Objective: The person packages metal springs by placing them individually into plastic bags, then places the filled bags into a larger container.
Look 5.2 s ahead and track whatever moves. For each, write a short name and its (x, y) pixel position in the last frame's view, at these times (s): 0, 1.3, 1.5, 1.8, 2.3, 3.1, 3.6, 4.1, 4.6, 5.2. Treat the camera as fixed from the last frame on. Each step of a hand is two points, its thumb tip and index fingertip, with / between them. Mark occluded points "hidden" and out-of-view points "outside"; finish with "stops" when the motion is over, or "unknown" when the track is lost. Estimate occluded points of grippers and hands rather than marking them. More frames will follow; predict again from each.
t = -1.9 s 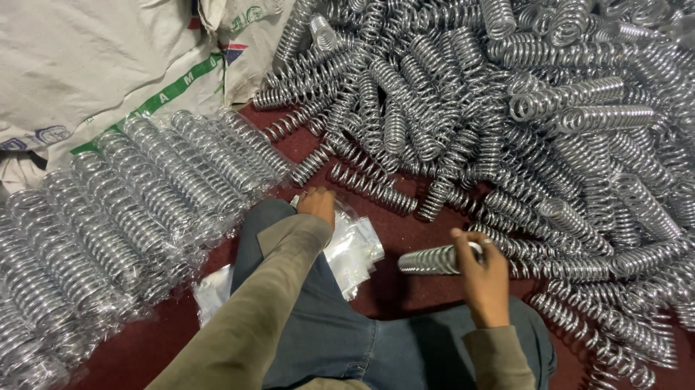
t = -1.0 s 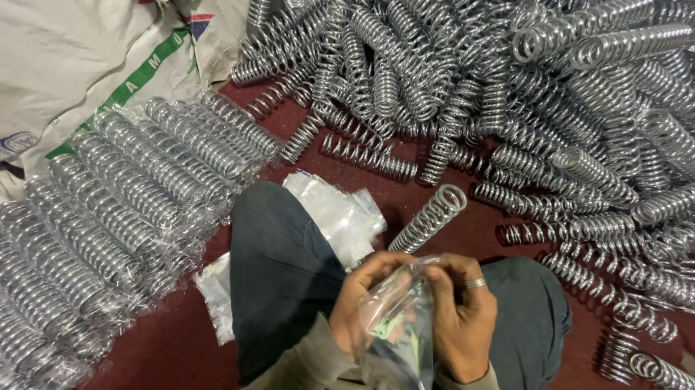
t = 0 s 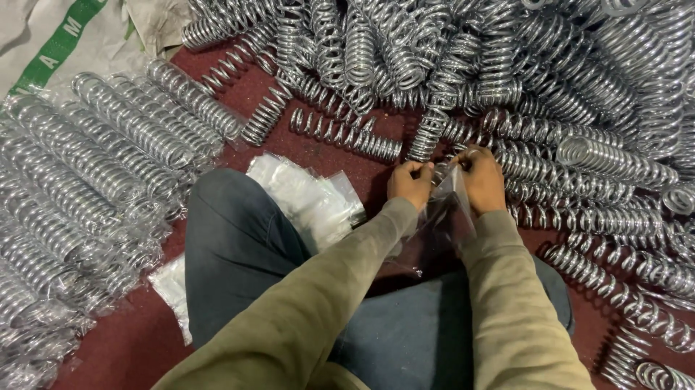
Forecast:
chrome coil spring: (439, 179) (394, 232) (403, 219) (398, 228) (396, 239) (351, 321) (381, 306) (126, 110) (89, 138) (89, 138)
clear plastic bag: (437, 222) (393, 232) (403, 213) (397, 222) (400, 238) (348, 326) (379, 309) (127, 110) (89, 138) (89, 138)
chrome coil spring: (430, 128) (430, 128) (430, 128) (430, 128) (430, 128) (430, 128) (430, 128) (430, 128) (425, 134) (452, 121)
left hand: (431, 166)/(431, 174) (366, 237)/(367, 227) (370, 222)/(367, 222) (364, 240)/(359, 228) (363, 260)/(371, 228) (379, 303)/(391, 276) (405, 306)/(416, 283) (177, 168)/(180, 134) (235, 198)/(221, 185) (232, 193)/(232, 187)
right hand: (455, 162)/(453, 165) (399, 235)/(400, 232) (400, 234)/(397, 234) (400, 238)/(408, 220) (405, 254)/(405, 244) (373, 304)/(367, 299) (413, 300)/(419, 257) (379, 326)/(389, 300) (415, 160)/(442, 158) (432, 165)/(464, 158)

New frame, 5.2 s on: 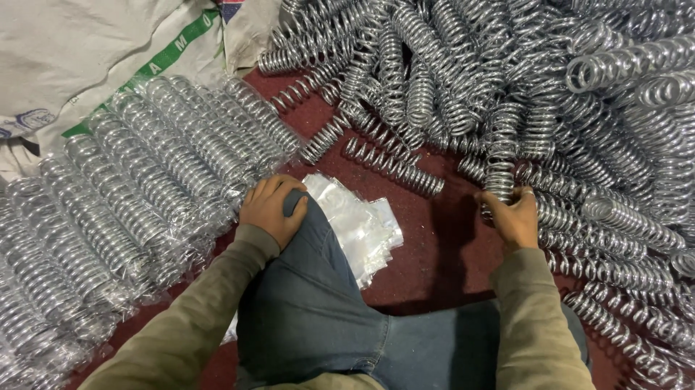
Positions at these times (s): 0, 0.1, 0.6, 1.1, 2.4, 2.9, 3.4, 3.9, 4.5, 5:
chrome coil spring: (501, 163) (499, 162) (528, 181) outside (484, 293) (485, 314) (448, 269) (467, 279) (480, 286) (480, 286)
clear plastic bag: hidden hidden hidden hidden hidden (359, 226) (361, 228) (368, 231) (429, 312) (458, 323)
left hand: (304, 198)/(303, 193) (304, 198)/(303, 193) (305, 198)/(303, 195) (304, 197)/(306, 192) (315, 189)/(312, 184) (319, 198)/(328, 192) (333, 193)/(323, 188) (363, 192)/(352, 187) (462, 310)/(457, 260) (442, 322)/(421, 318)
right hand: (480, 198)/(506, 195) (483, 195)/(507, 194) (502, 227)/(507, 221) (682, 172)/outside (438, 317)/(440, 315) (447, 315)/(456, 311) (421, 275)/(441, 259) (436, 279)/(485, 248) (446, 331)/(453, 300) (526, 318)/(520, 302)

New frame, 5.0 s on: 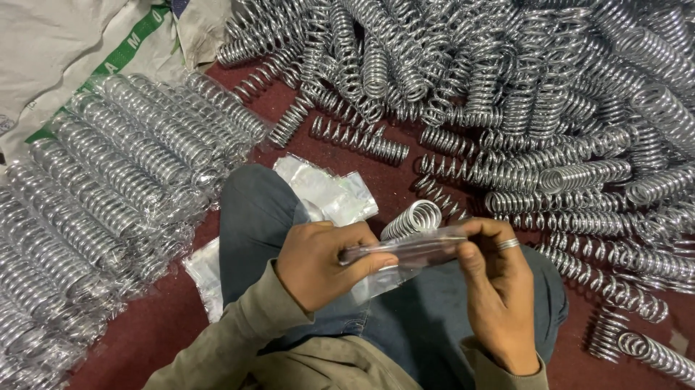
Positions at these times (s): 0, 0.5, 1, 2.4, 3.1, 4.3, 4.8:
chrome coil spring: (412, 222) (412, 222) (412, 222) (409, 218) (406, 270) (18, 201) (23, 232)
clear plastic bag: (404, 258) (384, 327) (357, 304) (412, 214) (405, 271) (18, 201) (23, 232)
left hand: (389, 260)/(373, 260) (416, 292)/(417, 279) (394, 236)/(395, 251) (409, 241)/(395, 217) (433, 284)/(427, 257) (90, 217)/(16, 201) (123, 235)/(88, 214)
right hand: (460, 243)/(458, 232) (435, 275)/(439, 276) (427, 263)/(422, 269) (398, 256)/(411, 229) (423, 278)/(426, 274) (449, 246)/(467, 209) (442, 230)/(462, 216)

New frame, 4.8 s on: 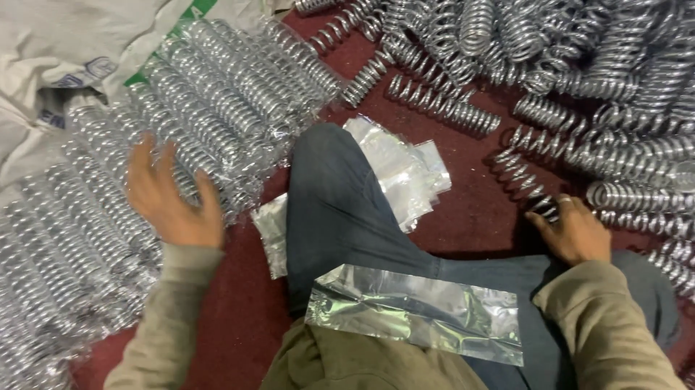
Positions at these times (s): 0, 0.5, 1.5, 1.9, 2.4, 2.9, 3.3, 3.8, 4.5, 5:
chrome coil spring: (528, 186) (492, 201) (509, 192) (509, 192) (509, 192) (509, 192) (509, 192) (509, 192) (504, 197) (498, 194)
clear plastic bag: (415, 312) (461, 275) (489, 301) (454, 320) (465, 263) (458, 250) (488, 269) (493, 243) (532, 189) (512, 192)
left hand: (208, 176)/(180, 152) (447, 259)/(445, 252) (477, 251)/(488, 233) (493, 267)/(496, 275) (498, 177)/(500, 194) (496, 164)/(484, 184) (479, 203)/(480, 204) (470, 206)/(472, 212) (473, 225)/(482, 183) (481, 221)/(475, 191)
right hand: (528, 214)/(555, 201) (466, 213)/(484, 185) (536, 246)/(543, 241) (537, 266)/(541, 277) (548, 199)/(543, 205) (531, 174)/(515, 181) (533, 171)/(522, 178) (509, 205)/(509, 190) (502, 224)/(529, 190) (621, 208)/(618, 200)

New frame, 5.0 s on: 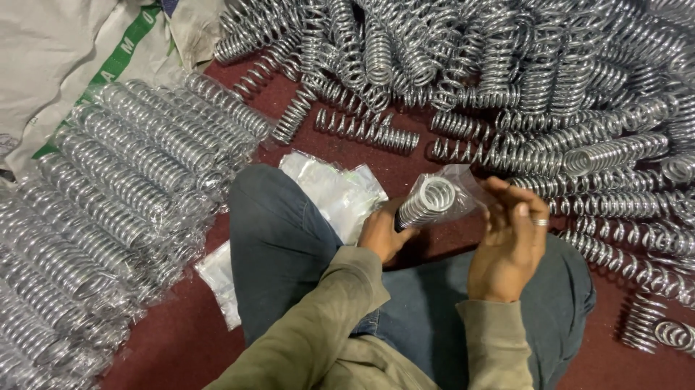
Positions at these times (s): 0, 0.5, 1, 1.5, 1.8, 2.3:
chrome coil spring: (425, 204) (411, 217) (432, 222) (440, 214) (448, 245) (419, 252)
clear plastic bag: (437, 199) (411, 214) (433, 223) (440, 214) (451, 247) (421, 253)
left hand: (416, 231)/(406, 203) (410, 254)/(397, 217) (426, 212)/(420, 204) (427, 198)/(430, 199) (428, 228)/(422, 242) (439, 254)/(439, 241)
right hand: (505, 203)/(503, 196) (417, 251)/(425, 217) (464, 220)/(460, 197) (461, 232)/(477, 217) (493, 246)/(506, 251) (420, 265)/(422, 249)

